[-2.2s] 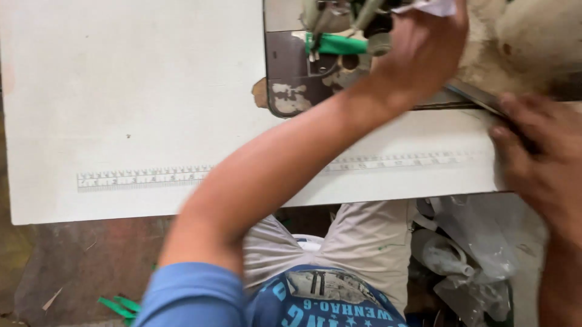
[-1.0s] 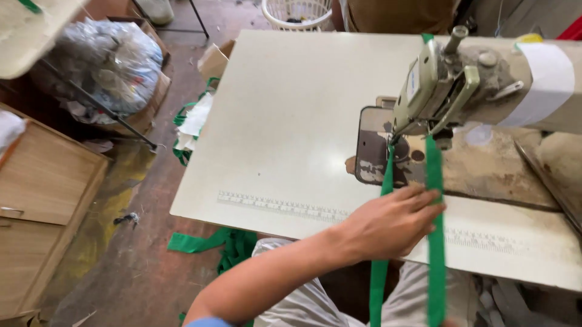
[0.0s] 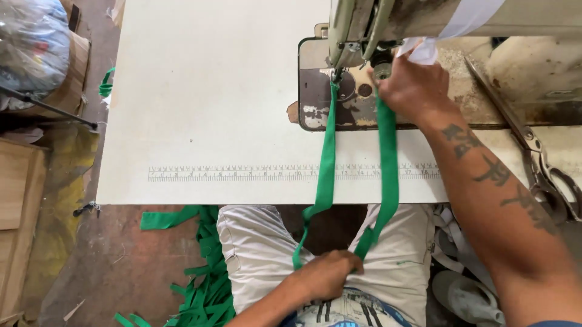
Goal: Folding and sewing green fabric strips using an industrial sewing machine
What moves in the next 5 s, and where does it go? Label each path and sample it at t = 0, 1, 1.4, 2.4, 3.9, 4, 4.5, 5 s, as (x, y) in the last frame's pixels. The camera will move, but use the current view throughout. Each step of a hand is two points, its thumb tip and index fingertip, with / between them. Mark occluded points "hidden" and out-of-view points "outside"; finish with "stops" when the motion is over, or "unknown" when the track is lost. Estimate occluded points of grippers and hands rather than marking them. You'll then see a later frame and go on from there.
long green fabric strip: (387, 173) (325, 181) (328, 176) (356, 169) (348, 143) stops
left hand: (338, 284)/(366, 279) (327, 129)/(333, 122) (332, 126)/(339, 119) (343, 142)/(350, 122) (344, 146)/(339, 123) (345, 150)/(341, 126) (345, 156)/(343, 128) (343, 155)/(348, 129)
right hand: (376, 82)/(402, 86) (327, 258)/(328, 219) (356, 279)/(360, 256) (373, 248)/(366, 229) (352, 122)/(345, 96) (352, 125)/(345, 105) (346, 149)/(342, 106) (345, 156)/(342, 109)

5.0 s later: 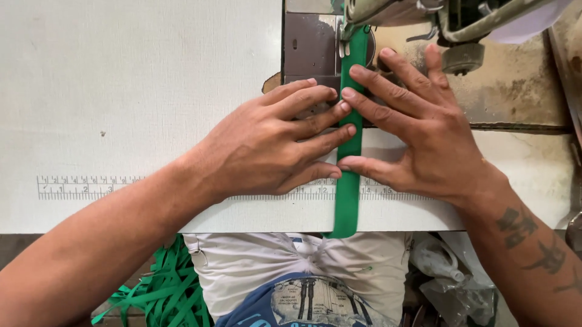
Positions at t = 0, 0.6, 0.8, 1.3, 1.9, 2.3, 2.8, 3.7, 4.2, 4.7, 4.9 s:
left hand: (342, 174)/(352, 130) (341, 176)/(355, 125) (341, 176)/(356, 124) stops
right hand: (342, 163)/(345, 95) (343, 155)/(348, 90) (343, 155)/(348, 88) (342, 153)/(347, 90) stops

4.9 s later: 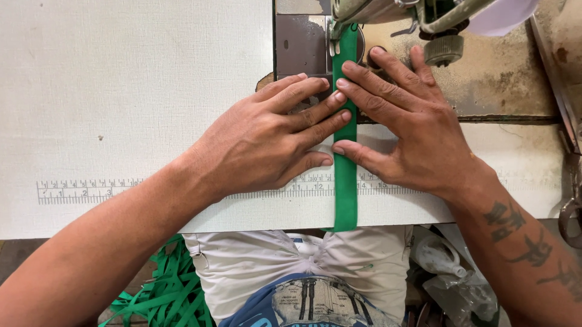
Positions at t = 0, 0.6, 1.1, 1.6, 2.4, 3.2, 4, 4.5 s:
long green fabric strip: (345, 136) (346, 137) (346, 137) (342, 136) (343, 135) (353, 133) (358, 123) (360, 124)
left hand: (335, 162)/(348, 114) (335, 162)/(349, 112) (335, 161)/(347, 114) (333, 160)/(345, 113) (334, 161)/(346, 113) (333, 157)/(342, 107) (295, 22)/(309, 28) unknown
right hand: (337, 145)/(340, 82) (337, 145)/(340, 82) (337, 146)/(339, 83) (336, 144)/(337, 84) (337, 141)/(338, 83) (335, 148)/(337, 86) (347, 114)/(342, 66) (346, 111)/(345, 59)

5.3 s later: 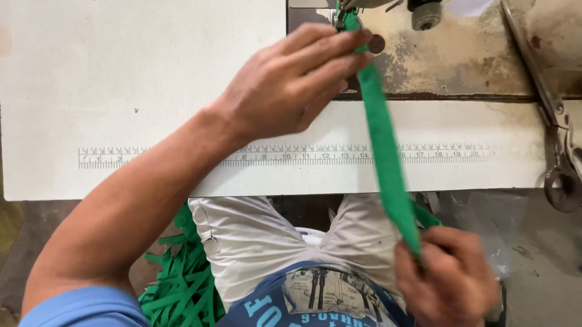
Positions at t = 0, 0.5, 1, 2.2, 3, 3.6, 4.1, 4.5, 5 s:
long green fabric strip: (382, 136) (350, 131) (349, 120) (350, 119) (361, 128) (354, 129) (355, 129) stops
left hand: (345, 82)/(364, 65) (330, 118)/(357, 96) (335, 124)/(347, 82) (338, 136)/(352, 91) (356, 197)/(374, 146) (356, 168)/(360, 127) (352, 163)/(361, 127) stops
right hand: (396, 244)/(410, 246) (360, 171)/(374, 147) (348, 108)/(347, 55) (369, 137)/(378, 97) (359, 217)/(363, 201) (347, 155)/(350, 104) (348, 152)/(350, 105) (348, 147)/(350, 104) (348, 145)/(348, 103)

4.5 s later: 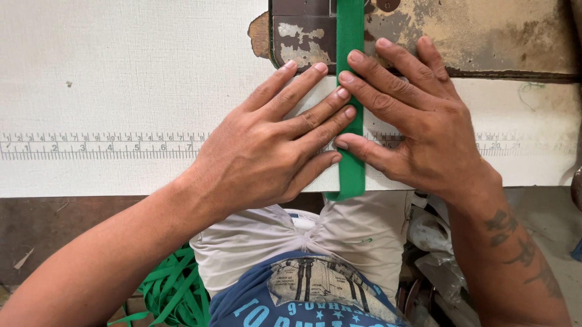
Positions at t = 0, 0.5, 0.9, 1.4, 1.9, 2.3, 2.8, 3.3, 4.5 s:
left hand: (342, 155)/(356, 110) (344, 155)/(354, 110) (342, 156)/(353, 109) (342, 155)/(350, 110) (343, 154)/(348, 109) (343, 155)/(348, 110) (343, 156)/(349, 111) (342, 161)/(352, 117) (341, 170)/(349, 130)
right hand: (339, 132)/(343, 77) (339, 130)/(341, 76) (339, 129)/(341, 77) (336, 132)/(339, 75) (333, 132)/(336, 72) (331, 131)/(336, 72) (336, 130)/(338, 74) (387, 84)/(397, 65) (339, 162)/(342, 95)

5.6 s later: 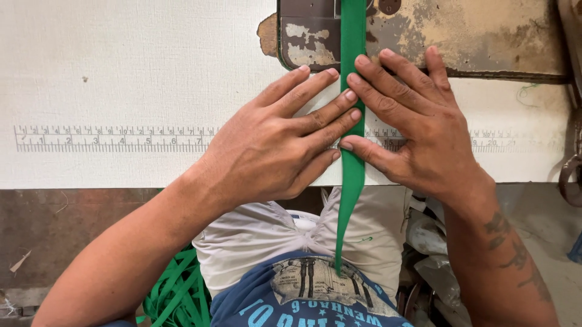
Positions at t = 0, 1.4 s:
long green fabric strip: (353, 127) (357, 82)

